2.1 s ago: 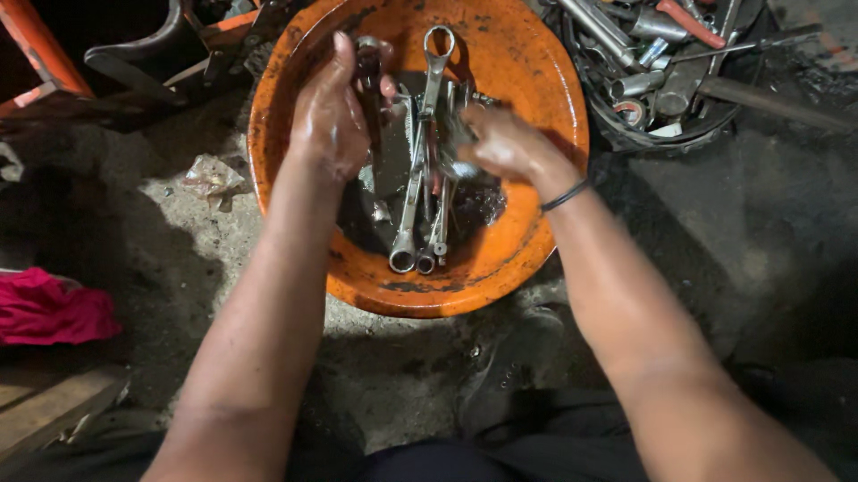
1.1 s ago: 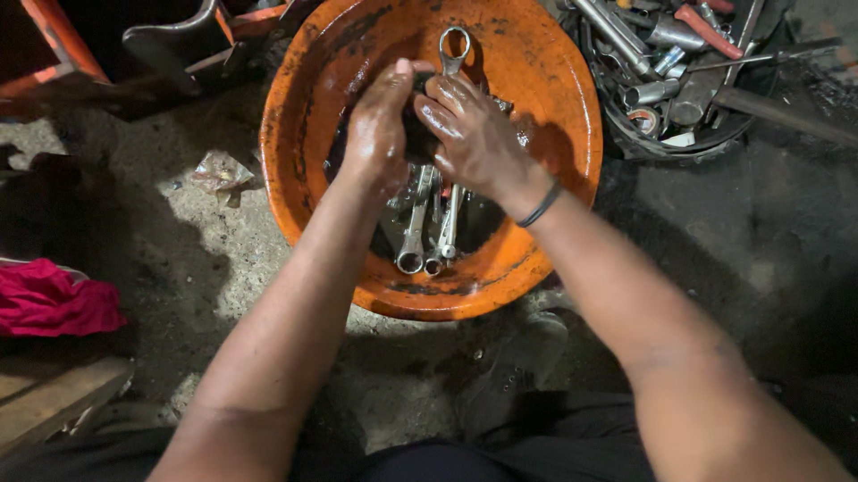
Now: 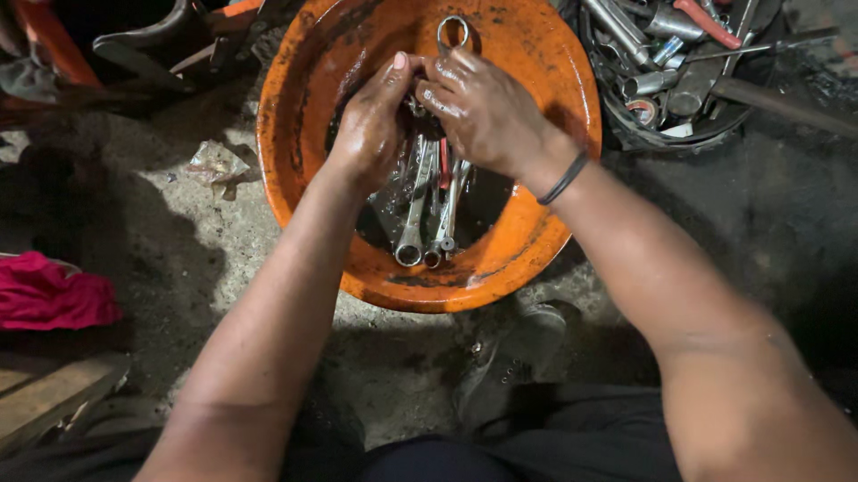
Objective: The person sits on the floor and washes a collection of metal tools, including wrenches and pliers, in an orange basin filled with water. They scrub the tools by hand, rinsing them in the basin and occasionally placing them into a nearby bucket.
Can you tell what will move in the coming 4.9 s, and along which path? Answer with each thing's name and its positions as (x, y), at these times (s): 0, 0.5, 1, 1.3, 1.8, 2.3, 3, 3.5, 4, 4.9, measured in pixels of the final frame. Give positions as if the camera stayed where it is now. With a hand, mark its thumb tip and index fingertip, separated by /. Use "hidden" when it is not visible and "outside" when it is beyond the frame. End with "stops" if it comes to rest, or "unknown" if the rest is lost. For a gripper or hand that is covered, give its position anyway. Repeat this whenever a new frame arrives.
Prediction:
dirty grey scrubbing rag: (418, 107) (423, 129) (436, 59) (405, 76) (418, 78) (456, 130) (451, 109) (447, 94) (448, 57) (412, 116)
steel ring wrench: hidden hidden (392, 128) (403, 134) (410, 131) (416, 127) (390, 139) (411, 136) (419, 131) (404, 112)
left hand: (398, 56)/(436, 64) (384, 56)/(421, 40) (373, 50)/(419, 54) (386, 59)/(422, 57) (400, 61)/(439, 64) (404, 59)/(439, 54) (372, 53)/(378, 79) (388, 66)/(409, 80) (411, 48)/(447, 84) (414, 22)/(404, 60)
right hand: (439, 103)/(425, 85) (423, 96)/(418, 75) (445, 71)/(441, 24) (432, 90)/(416, 56) (430, 99)/(439, 96) (463, 94)/(450, 122) (497, 183)/(493, 160) (452, 124)/(447, 75) (440, 60)/(444, 38) (409, 154)/(389, 117)

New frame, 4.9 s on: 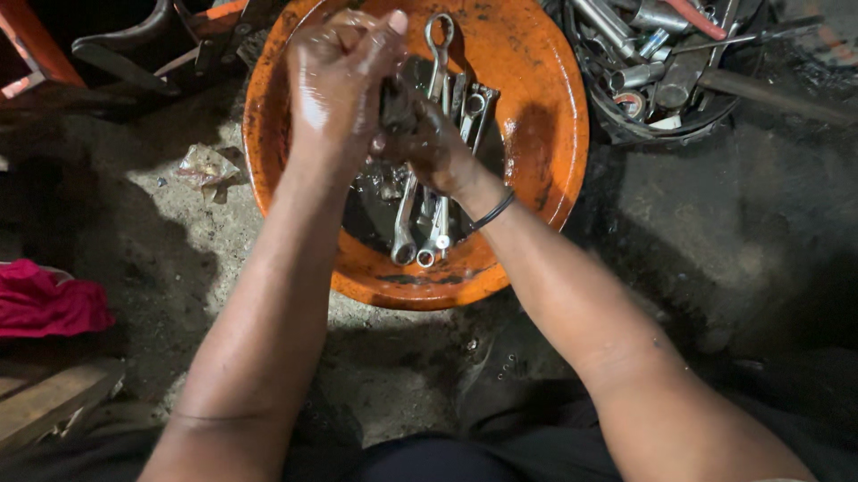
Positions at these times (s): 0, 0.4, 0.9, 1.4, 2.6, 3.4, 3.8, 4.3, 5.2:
dirty grey scrubbing rag: (399, 110) (438, 126) hidden hidden (477, 125) (487, 117) (482, 128) (441, 85) outside
steel ring wrench: (389, 107) (356, 80) (364, 54) outside hidden hidden hidden hidden hidden
large steel double ring wrench: (420, 154) (420, 154) (420, 154) (420, 154) (420, 154) (392, 78) (380, 73) (333, 106) (372, 106)
left hand: (394, 14)/(385, 54) outside outside outside (385, 131)/(368, 65) (399, 83)/(392, 89) (406, 31)/(399, 44) outside outside
right hand: (397, 150)/(376, 112) (420, 150)/(435, 112) (435, 125)/(437, 85) (465, 41)/(467, 45) outside (475, 159)/(479, 164) (473, 163)/(476, 154) (444, 99)/(439, 48) (402, 1)/outside

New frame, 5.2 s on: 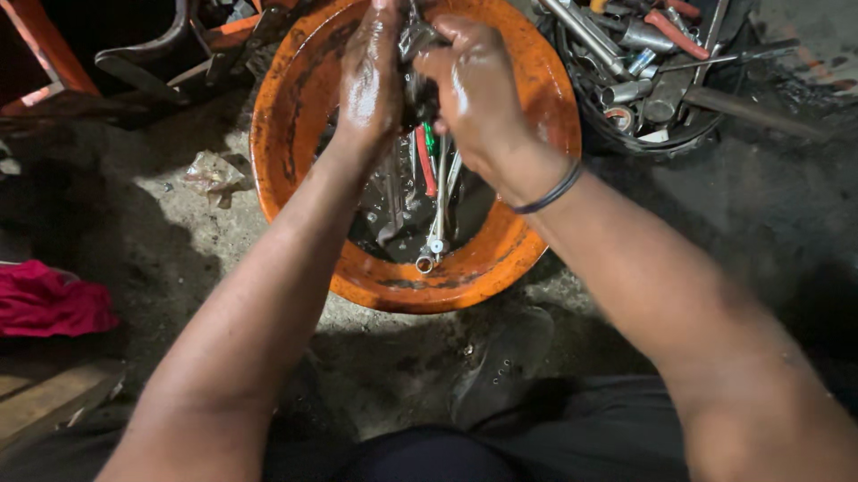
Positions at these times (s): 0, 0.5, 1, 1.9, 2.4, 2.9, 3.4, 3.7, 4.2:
dirty grey scrubbing rag: (418, 51) (480, 141) (488, 161) (438, 69) (420, 77) (419, 82) (431, 82) (449, 72) (473, 184)
large steel double ring wrench: (393, 141) (377, 133) (368, 122) (383, 125) (404, 133) (405, 144) (406, 148) (409, 135) (401, 127)
left hand: (383, 7)/(418, 11) outside/(398, 3) (383, 5)/(353, 9) outside (417, 15)/(435, 15) (418, 20)/(433, 26) (418, 44)/(430, 28) (412, 40)/(421, 15) (390, 2)/(411, 7)
right hand: (429, 54)/(424, 32) (488, 141)/(489, 141) (485, 189)/(489, 185) (438, 107)/(444, 71) (431, 78)/(419, 49) (427, 80)/(422, 54) (419, 71)/(431, 74) (469, 33)/(451, 47) (481, 193)/(481, 186)

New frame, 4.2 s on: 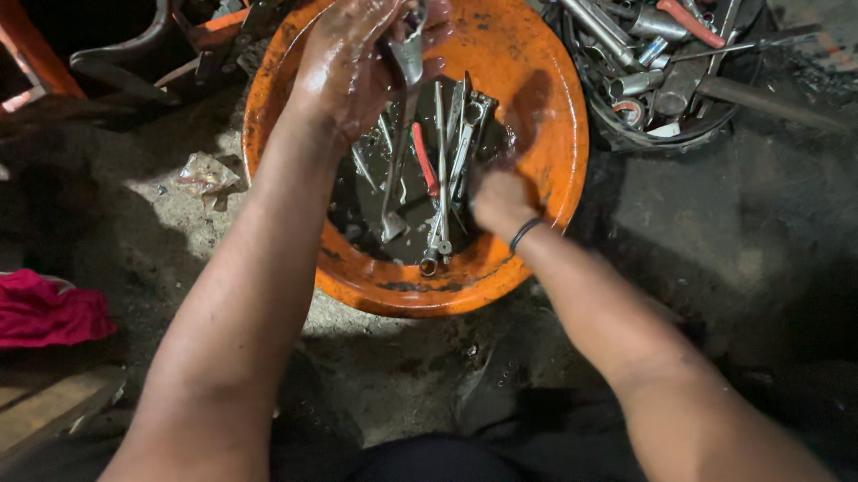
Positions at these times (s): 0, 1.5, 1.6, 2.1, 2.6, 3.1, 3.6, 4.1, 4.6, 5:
dirty grey scrubbing rag: (479, 181) hidden (454, 56) (406, 197) (379, 125) (403, 201) (382, 171) (383, 156) (420, 195) (527, 140)
large steel double ring wrench: (402, 127) (405, 155) (408, 151) (385, 129) (380, 133) (370, 148) (362, 155) (374, 149) (339, 128) (396, 88)
left hand: outside (424, 12)/(446, 26) (431, 16)/(448, 26) (351, 7)/(372, 27) (331, 1)/(369, 32) (348, 14)/(367, 57) (321, 27)/(337, 68) (354, 38)/(361, 67) (162, 18)/(227, 4) (259, 65)/(290, 41)
right hand: (488, 190)/(488, 183) (452, 35)/outside (445, 51)/(464, 14) (401, 185)/(396, 172) (389, 141)/(373, 110) (389, 216)/(383, 198) (409, 186)/(378, 163) (389, 169)/(375, 154) (413, 217)/(404, 195) (531, 120)/(527, 110)

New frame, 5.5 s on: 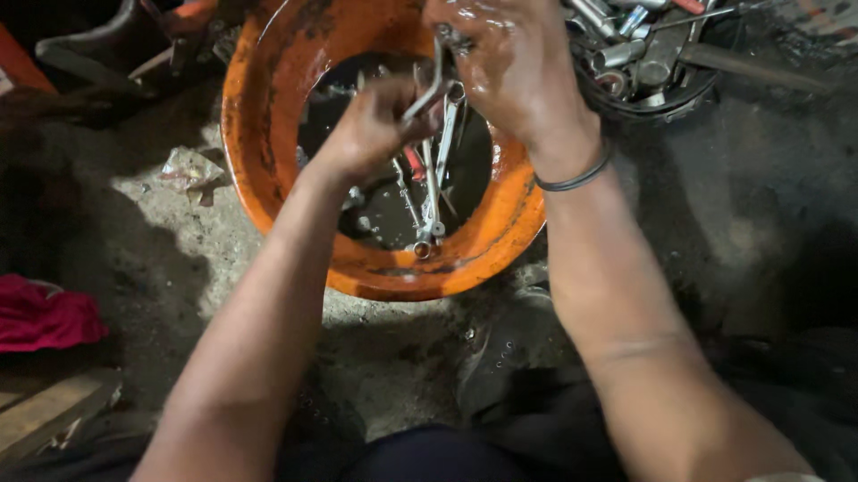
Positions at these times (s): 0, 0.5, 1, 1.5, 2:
dirty grey scrubbing rag: (456, 40) (439, 66) (426, 86) (454, 7) (453, 186)
large steel double ring wrench: (418, 107) (384, 113) (348, 119) (345, 106) (329, 105)
left hand: (436, 126)/(432, 115) (385, 18)/outside (354, 16)/outside outside/(363, 1) outside
right hand: (471, 44)/(440, 17) (414, 11)/(414, 1) (411, 39)/(394, 33) (437, 28)/outside (456, 187)/(458, 172)

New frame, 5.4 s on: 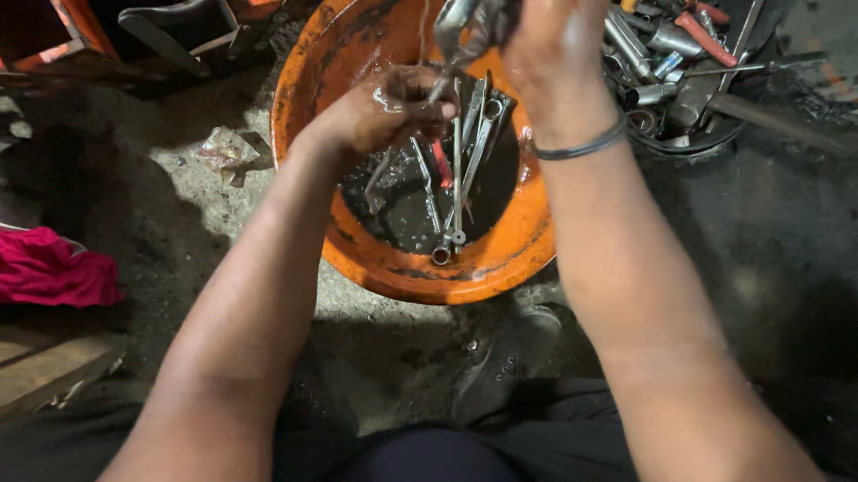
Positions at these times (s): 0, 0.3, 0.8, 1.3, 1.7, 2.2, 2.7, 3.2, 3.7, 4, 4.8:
dirty grey scrubbing rag: (493, 21) (488, 76) (482, 148) (477, 204) (477, 204) (477, 204) (477, 204) (476, 203) (476, 203) (485, 159) (452, 70)
large steel double ring wrench: (422, 107) (442, 109) (441, 73) outside outside outside hidden hidden hidden hidden hidden
slim steel ring wrench: (469, 177) (469, 177) (469, 177) (469, 177) (469, 177) (469, 177) (469, 177) (451, 175) (460, 170) (453, 137) (448, 159)
left hand: (456, 113)/(450, 115) (468, 115)/(450, 98) outside (421, 120)/(387, 72) (411, 144)/(385, 94) (393, 139)/(388, 96) (443, 125)/(436, 115) (461, 152)/(458, 145) (477, 143)/(471, 142) (466, 119)/(459, 122) (474, 123)/(475, 125)
right hand: (468, 47)/(483, 20) (476, 160)/(488, 141) (419, 164)/(425, 169) outside/(516, 5) outside outside (497, 143)/(500, 126) (497, 178)/(496, 171) (484, 187)/(481, 181) (492, 172)/(491, 158) (461, 69)/(453, 31)

